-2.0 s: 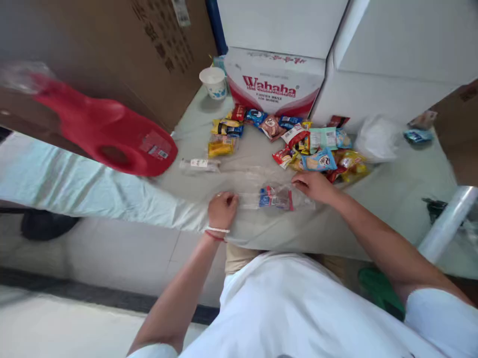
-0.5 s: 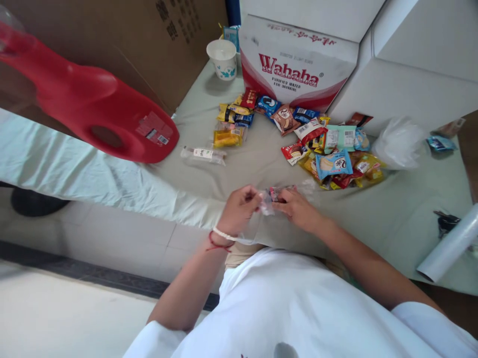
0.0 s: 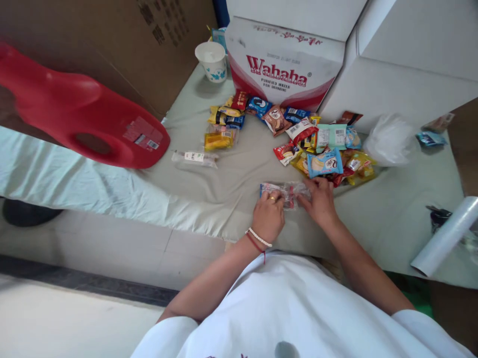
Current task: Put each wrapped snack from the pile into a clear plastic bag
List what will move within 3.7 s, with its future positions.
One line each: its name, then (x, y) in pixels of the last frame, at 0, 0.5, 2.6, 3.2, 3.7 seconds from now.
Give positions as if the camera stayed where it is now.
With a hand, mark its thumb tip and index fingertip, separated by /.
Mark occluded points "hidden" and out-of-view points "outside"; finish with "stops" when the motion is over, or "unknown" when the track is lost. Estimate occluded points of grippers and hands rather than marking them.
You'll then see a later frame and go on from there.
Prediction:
blue and red snack packets: (278, 195) (265, 190) (432, 123) stops
clear plastic bag: (285, 195) (266, 190) (432, 123) stops
long white wrapped snack: (194, 157) (194, 157) (194, 157) (202, 154) (182, 225)
yellow wrapped cake: (218, 141) (218, 141) (218, 141) (246, 149) (260, 155)
left hand: (280, 206)/(287, 202) (268, 207)/(273, 202) (252, 219)/(259, 217) (241, 153)/(239, 133) (179, 246)/(186, 235)
right hand: (301, 193)/(303, 184) (271, 190)/(267, 189) unknown

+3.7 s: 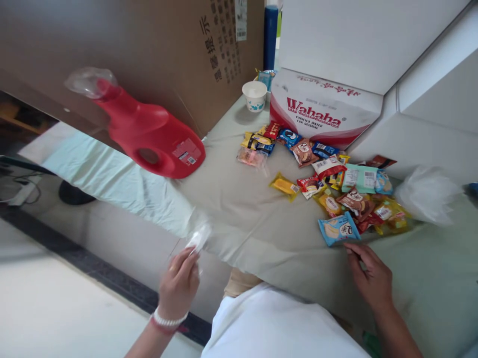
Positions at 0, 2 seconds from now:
white paper cup: (255, 95) (275, 230)
left hand: (193, 263)/(201, 253) (271, 246)/(276, 248)
right hand: (352, 254)/(345, 246) (292, 236)/(286, 230)

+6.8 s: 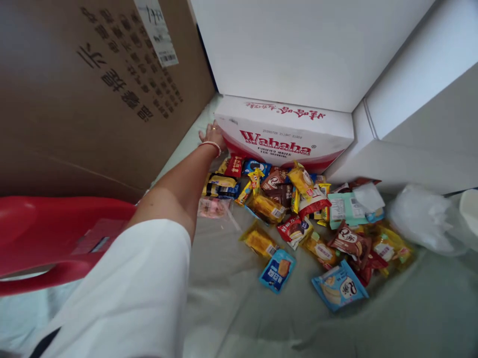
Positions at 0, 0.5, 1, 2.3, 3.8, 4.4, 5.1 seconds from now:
blue biscuit packet: hidden (190, 152) (238, 220) stops
clear plastic bag: hidden hidden hidden (322, 352) outside (297, 345) (284, 345)

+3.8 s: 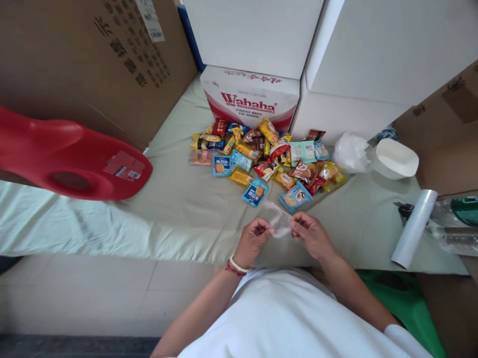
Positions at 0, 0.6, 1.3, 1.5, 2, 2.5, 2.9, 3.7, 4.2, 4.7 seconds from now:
clear plastic bag: (279, 221) (258, 215) (250, 217) (259, 227) (259, 234) (265, 227) (260, 231) (259, 255) (253, 242) (259, 226)
left hand: (275, 229)/(269, 231) (258, 223)/(261, 226) (257, 222)/(254, 225) (247, 224)/(244, 227) (253, 224)/(248, 228) (236, 222)/(232, 225) (244, 224)/(244, 230) (212, 247)/(223, 222) (238, 230)/(228, 225) (251, 233)/(251, 221)
right hand: (290, 222)/(291, 226) (299, 228)/(299, 228) (259, 234)/(261, 226) (270, 217)/(273, 219) (263, 231)/(269, 218) (304, 214)/(300, 213) (271, 235)/(271, 229) (263, 238)/(261, 235) (283, 228)/(283, 225) (286, 203)/(278, 193)

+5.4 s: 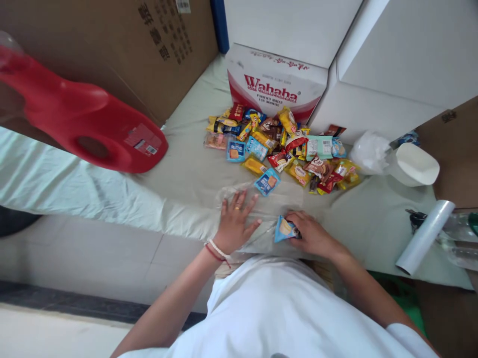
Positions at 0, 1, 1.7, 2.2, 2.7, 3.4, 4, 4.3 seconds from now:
light blue wafer packet: (286, 229) (267, 218) (267, 218) (267, 218) (267, 218) (267, 218) (255, 222) (255, 222)
blue biscuit packet: (267, 182) (265, 186) (290, 153) (267, 216) (264, 215) (264, 226) stops
clear plastic bag: (265, 219) (265, 219) (265, 219) (265, 219) (271, 215) (273, 207) (268, 221) (267, 222)
left hand: (258, 219)/(256, 198) (244, 233)/(252, 217) (233, 248)/(248, 237) (246, 236)/(252, 234) (256, 205)/(255, 209) (257, 206)/(262, 203) (253, 216)/(250, 211) (247, 224)/(246, 206)
right hand: (293, 240)/(284, 223) (273, 175)/(272, 172) (293, 159)/(293, 158) (283, 228)/(274, 229) (284, 252)/(282, 222) (277, 198)/(273, 186) (277, 231)/(266, 230) (277, 226)/(267, 226)

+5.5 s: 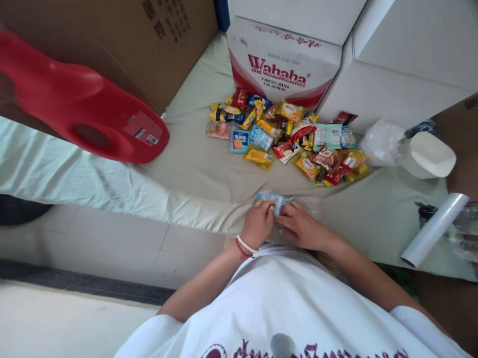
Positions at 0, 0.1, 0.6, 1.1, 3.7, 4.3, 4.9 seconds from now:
light blue wafer packet: (277, 204) (284, 208) (280, 207) (269, 204) hidden hidden (406, 129)
blue biscuit packet: (272, 202) (273, 203) (270, 203) (268, 203) hidden hidden (406, 129)
clear plastic bag: (282, 206) (285, 207) (279, 206) (270, 202) hidden hidden (406, 129)
clear plastic bag: hidden hidden hidden hidden hidden (415, 128) (293, 205)
left hand: (273, 209)/(277, 207) (275, 213)/(279, 206) (277, 214)/(282, 210) (266, 202)/(266, 196) (257, 213)/(261, 211) (255, 214)/(258, 212) (282, 190)/(277, 190)
right hand: (282, 226)/(272, 219) (298, 207)/(292, 198) (291, 203)/(291, 205) (277, 200)/(274, 188) unknown

